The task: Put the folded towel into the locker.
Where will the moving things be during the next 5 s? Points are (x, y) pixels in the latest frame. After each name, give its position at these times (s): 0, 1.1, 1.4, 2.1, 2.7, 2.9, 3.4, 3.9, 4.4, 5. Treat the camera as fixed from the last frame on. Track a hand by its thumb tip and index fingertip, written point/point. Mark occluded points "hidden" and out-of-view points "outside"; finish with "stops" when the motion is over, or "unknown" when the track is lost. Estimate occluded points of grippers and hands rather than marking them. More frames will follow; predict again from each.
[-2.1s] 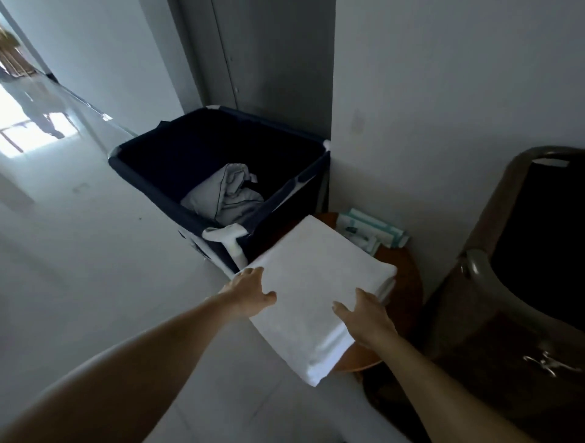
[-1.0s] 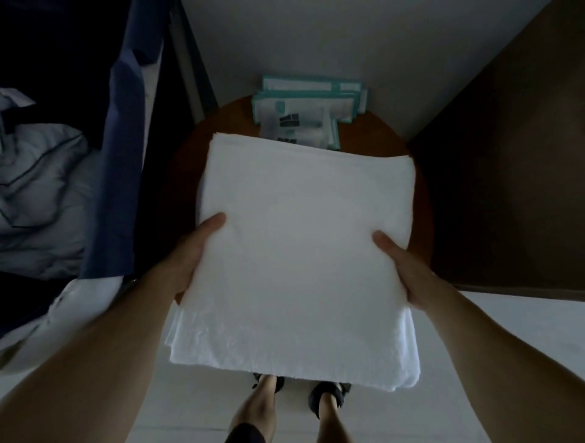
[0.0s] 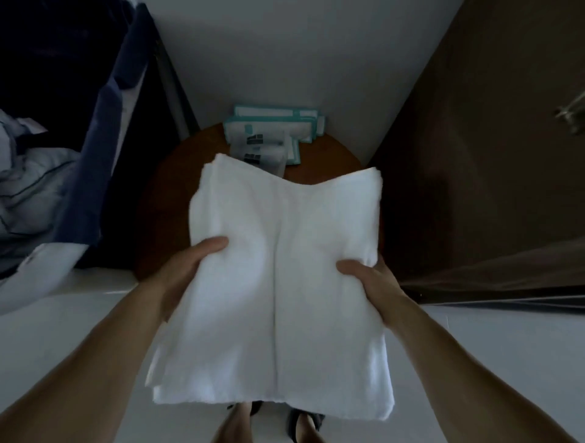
stack of folded white towels: (279, 290) hidden hidden outside outside outside outside outside outside outside

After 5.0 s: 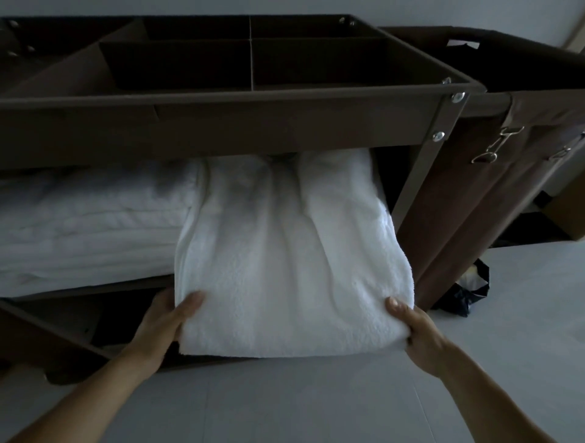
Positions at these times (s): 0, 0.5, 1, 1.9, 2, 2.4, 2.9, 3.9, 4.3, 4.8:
stack of folded white towels: (292, 256) (288, 257) (296, 254) (281, 203) (282, 205) (282, 206) (284, 204) (279, 205) (287, 206) (266, 210)
left hand: (204, 289)/(200, 288) (202, 312)/(222, 299) (279, 242)/(271, 249) (270, 248)/(272, 191) (269, 255)/(269, 187) (256, 257)/(264, 198) (234, 255)/(236, 204) (284, 219)/(260, 178) (277, 199)/(253, 171) (247, 268)/(232, 219)
right hand: (384, 307)/(363, 293) (382, 305)/(369, 287) (355, 256)/(366, 210) (318, 234)/(307, 180) (311, 235)/(316, 174) (337, 260)/(317, 185) (338, 236)/(321, 184) (291, 223)/(306, 180) (306, 193)/(317, 165) (277, 231)/(289, 197)

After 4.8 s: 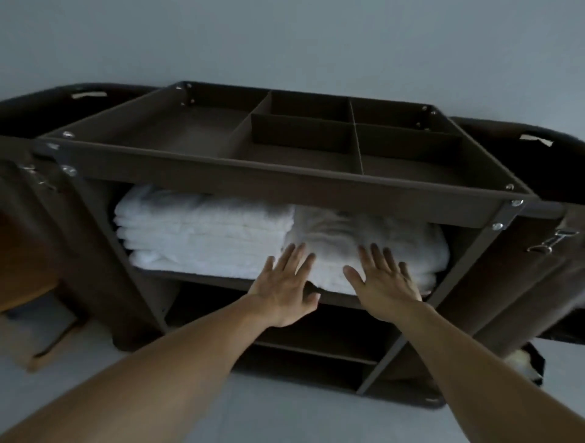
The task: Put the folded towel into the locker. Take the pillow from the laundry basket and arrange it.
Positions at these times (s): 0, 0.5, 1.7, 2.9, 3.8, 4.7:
left hand: (319, 292)/(313, 251) (63, 289)/(45, 251) outside outside outside outside
right hand: (348, 269)/(360, 244) (88, 263)/(131, 229) outside outside outside outside

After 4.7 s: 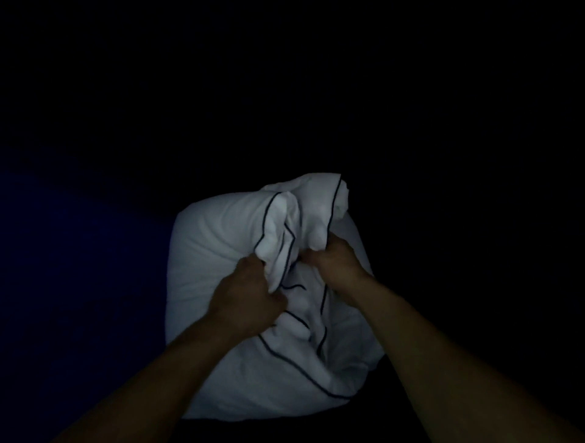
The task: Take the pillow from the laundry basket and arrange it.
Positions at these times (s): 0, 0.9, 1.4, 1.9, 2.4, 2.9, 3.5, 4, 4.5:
white pillow with dark piping: (272, 301) (273, 295) outside hidden hidden hidden hidden hidden hidden
left hand: (289, 294)/(273, 266) (271, 261)/(258, 260) unknown
right hand: (295, 244)/(298, 235) (323, 272)/(326, 271) unknown

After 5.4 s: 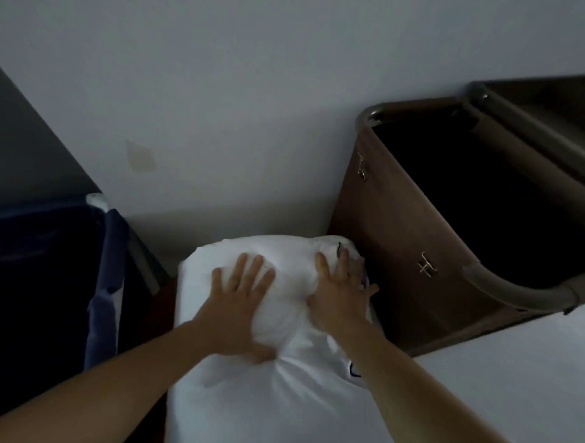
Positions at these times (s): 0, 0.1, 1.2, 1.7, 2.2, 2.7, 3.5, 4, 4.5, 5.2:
white pillow with dark piping: (279, 343) (278, 342) (284, 335) (244, 343) (245, 362) (248, 348) (246, 368) (247, 363) (247, 368) outside
left hand: (280, 348)/(267, 266) (294, 349)/(277, 268) (247, 294)/(210, 271) (168, 318)/(175, 318) (255, 337)/(240, 290) (273, 339)/(263, 305) (261, 336)/(255, 300) (172, 337)/(151, 346) (178, 335)/(157, 342) outside
right hand: (310, 294)/(318, 254) (313, 311)/(325, 270) (339, 323)/(382, 332) (316, 320)/(334, 321) (284, 315)/(304, 278) (270, 322)/(283, 287) (272, 383)/(299, 321) (289, 323)/(334, 307) (295, 323)/(323, 300) (390, 442)/(407, 411)

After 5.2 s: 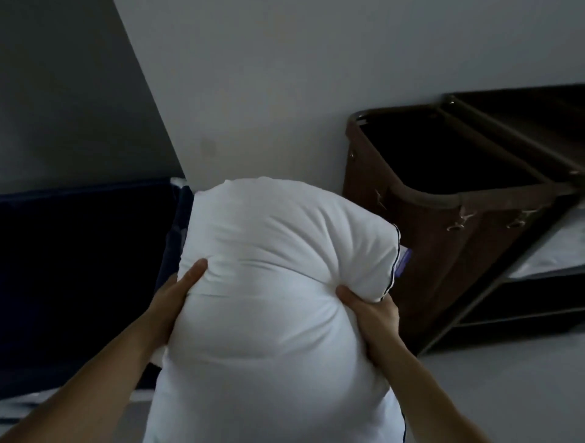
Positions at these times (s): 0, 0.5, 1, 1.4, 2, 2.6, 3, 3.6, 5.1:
white pillow with dark piping: (279, 320) outside outside outside (583, 348) (548, 326) (568, 326) (544, 318) (506, 285)
left hand: (205, 261)/(212, 264) (418, 396)/(375, 349) outside outside (537, 333)/(522, 319) (548, 297)/(522, 274) outside (536, 327)/(561, 289) (482, 304)/(502, 286)
right hand: (339, 292)/(358, 289) outside outside outside outside (573, 287)/(559, 287) (560, 277)/(550, 277) outside/(576, 266) (526, 287)/(536, 266)

